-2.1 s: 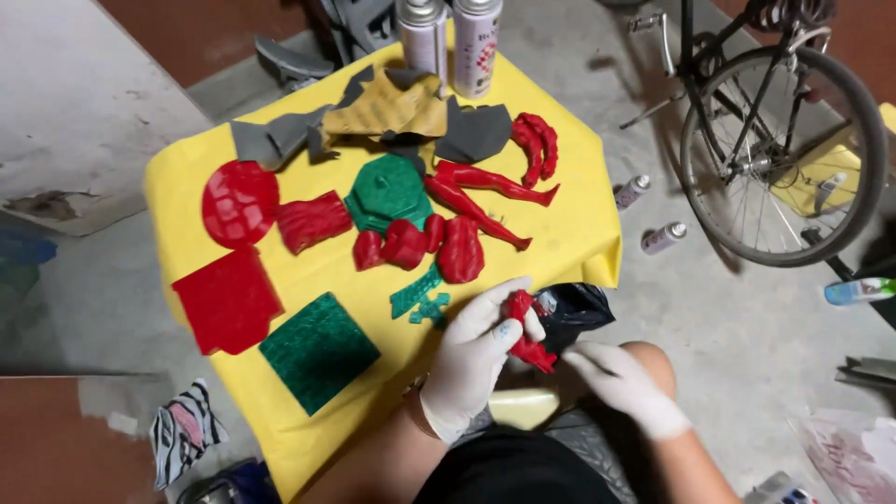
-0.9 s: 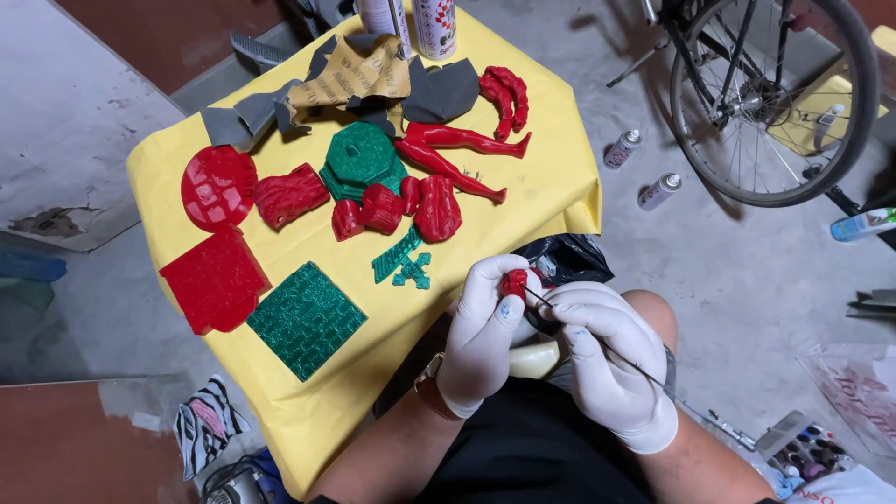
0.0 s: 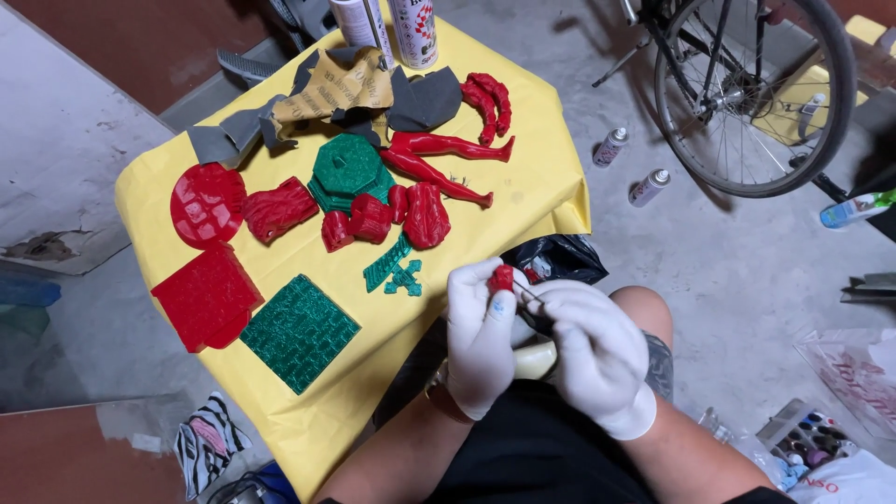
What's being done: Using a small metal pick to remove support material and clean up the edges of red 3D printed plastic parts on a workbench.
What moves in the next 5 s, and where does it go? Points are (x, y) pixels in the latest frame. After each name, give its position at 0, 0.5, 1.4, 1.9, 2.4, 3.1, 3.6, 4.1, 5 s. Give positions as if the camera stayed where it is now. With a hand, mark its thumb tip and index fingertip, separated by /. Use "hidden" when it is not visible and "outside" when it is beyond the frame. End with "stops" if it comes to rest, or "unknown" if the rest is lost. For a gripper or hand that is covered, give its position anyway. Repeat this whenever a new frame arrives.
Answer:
red printed muscular arm with fist: (501, 281) (507, 317) (522, 326) (526, 338) (539, 341) (555, 343) (554, 341) (545, 323) (552, 337)
thin metal pick: (532, 295) (624, 350) (615, 359) (593, 421) (600, 396) (617, 395) (613, 390) (656, 370) (691, 353)
left hand: (506, 290)/(501, 262) (503, 263)/(532, 256) (513, 269)/(534, 257) (524, 284)/(542, 266) (536, 282)/(554, 271) (551, 285)/(565, 273) (556, 294)/(569, 279) (566, 326)/(575, 302) (576, 326)/(578, 345)
right hand: (556, 330)/(541, 312) (558, 306)/(555, 291) (549, 313)/(544, 293) (536, 351)/(528, 308) (546, 346)/(539, 312) (546, 324)/(547, 319) (551, 326)/(552, 318) (600, 337)/(595, 330) (597, 337)/(593, 331)

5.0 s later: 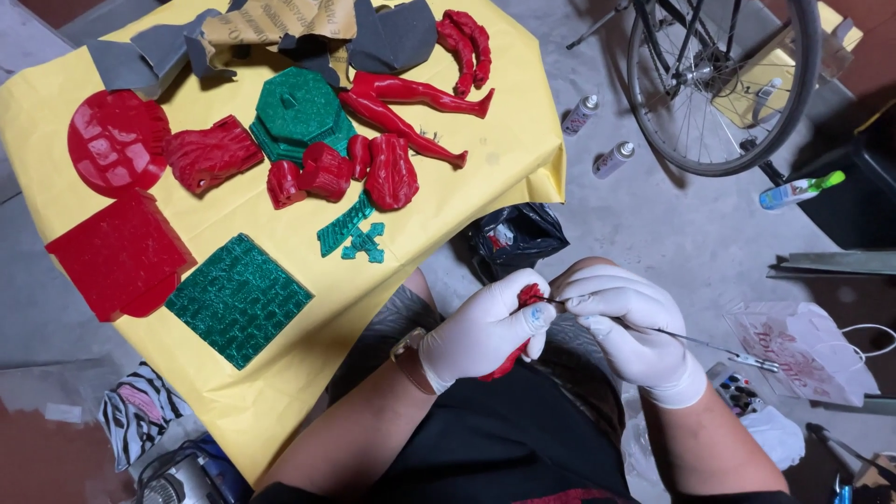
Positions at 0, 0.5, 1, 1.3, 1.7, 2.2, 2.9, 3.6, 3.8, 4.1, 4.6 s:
red printed muscular arm with fist: (522, 311) (512, 352) (524, 355) (527, 347) (498, 305) (497, 281) (498, 254) (477, 132) stops
thin metal pick: (669, 333) (679, 315) (666, 369) (665, 336) (674, 288) (670, 268) (552, 259) hidden hidden hidden (599, 211)
left hand: (549, 300)/(549, 320) (551, 310)/(569, 314) (572, 301)/(588, 320) (560, 300)/(577, 286) (504, 257)/(523, 269) (522, 295)/(505, 251) (488, 241)/(476, 223) (465, 311)/(467, 282) (452, 314)/(461, 293) (445, 321)/(462, 335) (456, 318)/(454, 293)
right hand: (573, 314)/(569, 307) (581, 309)/(564, 313) (577, 334)/(556, 319) (574, 319)/(567, 308) (621, 275)/(615, 269) (615, 261)/(599, 268) (516, 281)/(510, 267) (501, 162)/(528, 128) (562, 169)/(557, 165) (520, 262)/(508, 251) (578, 244)/(577, 233)

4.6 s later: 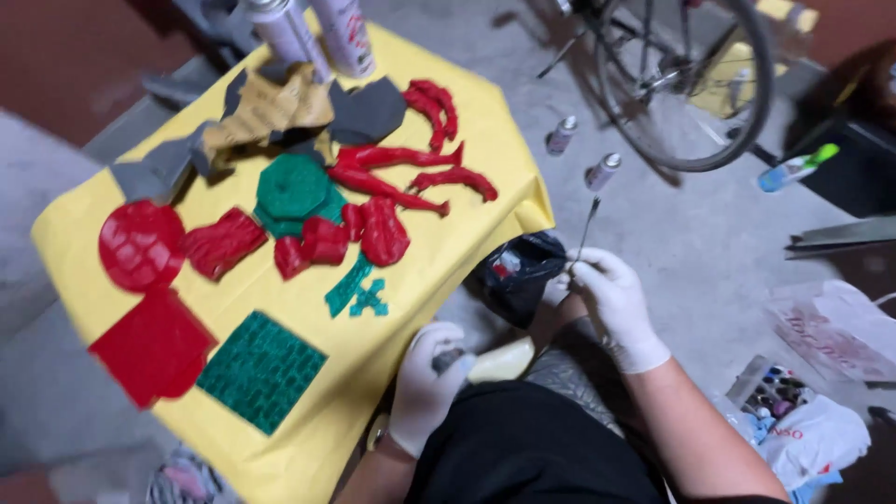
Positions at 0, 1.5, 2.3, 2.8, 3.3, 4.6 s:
thin metal pick: (587, 231) (98, 211) (93, 252) stops
red printed arm with open hand: (430, 118) (430, 118) (430, 118) (430, 118) (433, 128) (357, 176)
left hand: (466, 357)/(461, 333) (97, 228)/(96, 239) (304, 144)/(299, 139) (408, 95)/(429, 83) (399, 100)/(422, 94) (330, 163)/(335, 126)
right hand: (572, 266)/(569, 255) (533, 328)/(522, 316) (537, 312)/(526, 302) (552, 299)/(544, 288) (551, 296)/(542, 287) (522, 230)/(525, 210)

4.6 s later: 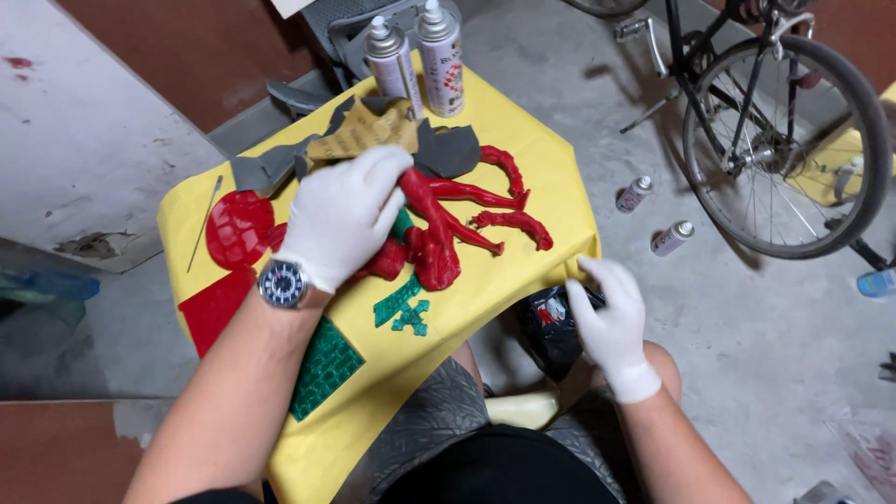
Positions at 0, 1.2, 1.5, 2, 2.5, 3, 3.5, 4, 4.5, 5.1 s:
red printed muscular arm with fist: (517, 223) (493, 322) (492, 322) (502, 316) (492, 295) (497, 301) (489, 304) (485, 292) (491, 286) (485, 293)
red printed arm with open hand: (427, 207) (453, 305) (457, 304) (442, 305) (443, 304) (459, 313) (457, 312) (442, 303) (434, 300) (442, 305)
left hand: (407, 190)/(419, 160) (441, 302)/(452, 285) (440, 302)/(454, 286) (433, 286)/(436, 268) (428, 283)/(443, 264) (437, 289)/(454, 263) (441, 289)/(455, 261) (431, 277)/(433, 255) (422, 266)/(421, 258) (432, 283)/(435, 260)
right hand: (572, 283)/(578, 263) (479, 297)/(473, 286) (469, 312)/(464, 290) (487, 298)/(484, 260) (503, 266)/(489, 249) (508, 270)/(484, 255) (503, 273)/(488, 253) (492, 253)/(488, 235) (498, 247)/(499, 236) (492, 259)/(495, 242)

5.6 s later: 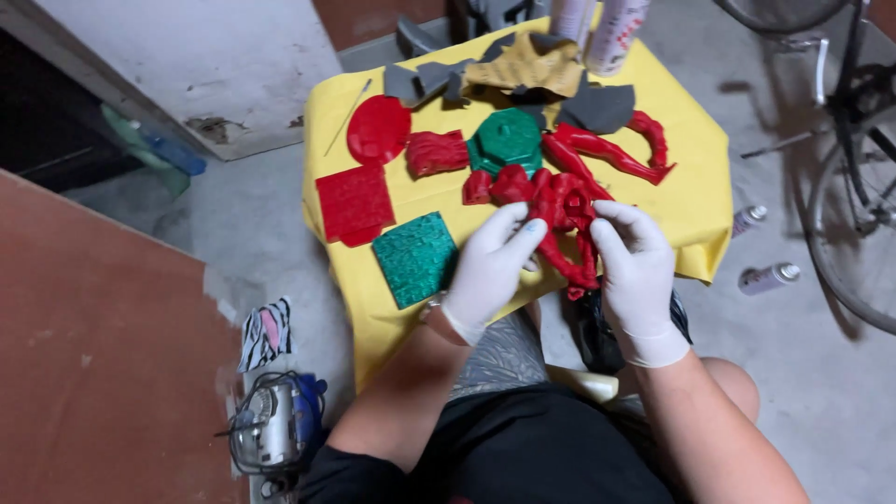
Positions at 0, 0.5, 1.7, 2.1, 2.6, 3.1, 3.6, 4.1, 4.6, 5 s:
red printed muscular arm with fist: (585, 245) (444, 196) (454, 206) stops
red printed arm with open hand: (550, 249) (410, 197) (398, 190) stops
red printed bent arm: (652, 134) (652, 134) (802, 152) outside outside outside hidden hidden hidden hidden
left hand: (536, 217)/(528, 202) (404, 171)/(388, 165) (530, 284)/(540, 257) (595, 347)/(603, 340) unknown
right hand: (591, 217)/(599, 195) (457, 189)/(464, 185) (792, 163)/(780, 157) outside outside outside outside (651, 165)/(655, 144) (579, 149)/(572, 128) (549, 234)/(556, 164)

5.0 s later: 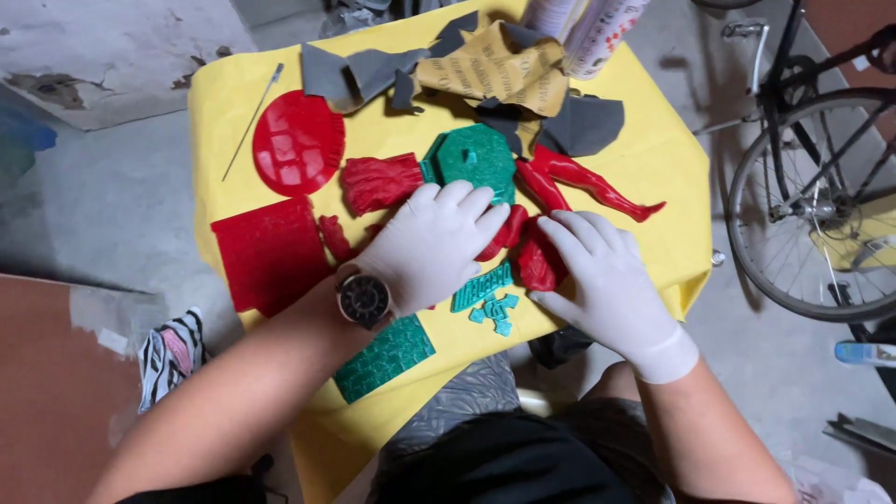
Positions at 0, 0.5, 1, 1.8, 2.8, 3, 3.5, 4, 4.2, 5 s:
red printed muscular torso: (540, 256) (633, 216) (659, 232) (549, 248) (540, 243) stops
red printed hip piece: (493, 238) (469, 238) (399, 148) (472, 255) (466, 266) stops
red printed ridged torso block: (381, 182) (381, 182) (381, 182) (381, 182) (482, 206) (480, 216) (479, 232) (486, 238) (503, 239) (624, 342)
left hand: (474, 261)/(498, 215) (461, 260)/(482, 209) (404, 176)/(382, 107) (461, 252)/(444, 211) (444, 259)/(481, 248) (455, 283)/(409, 182) (484, 303)/(459, 203) (492, 310)/(484, 223) (510, 325)/(458, 207) (638, 387)/(615, 318)
right hand: (535, 303)/(543, 221) (722, 212)/(643, 198) (715, 226)/(661, 224) (537, 308)/(548, 244) (499, 243)/(525, 163) (508, 245)/(540, 196) (509, 271)/(555, 214) (522, 256)/(528, 189) (532, 275)/(561, 203) (629, 361)/(661, 324)

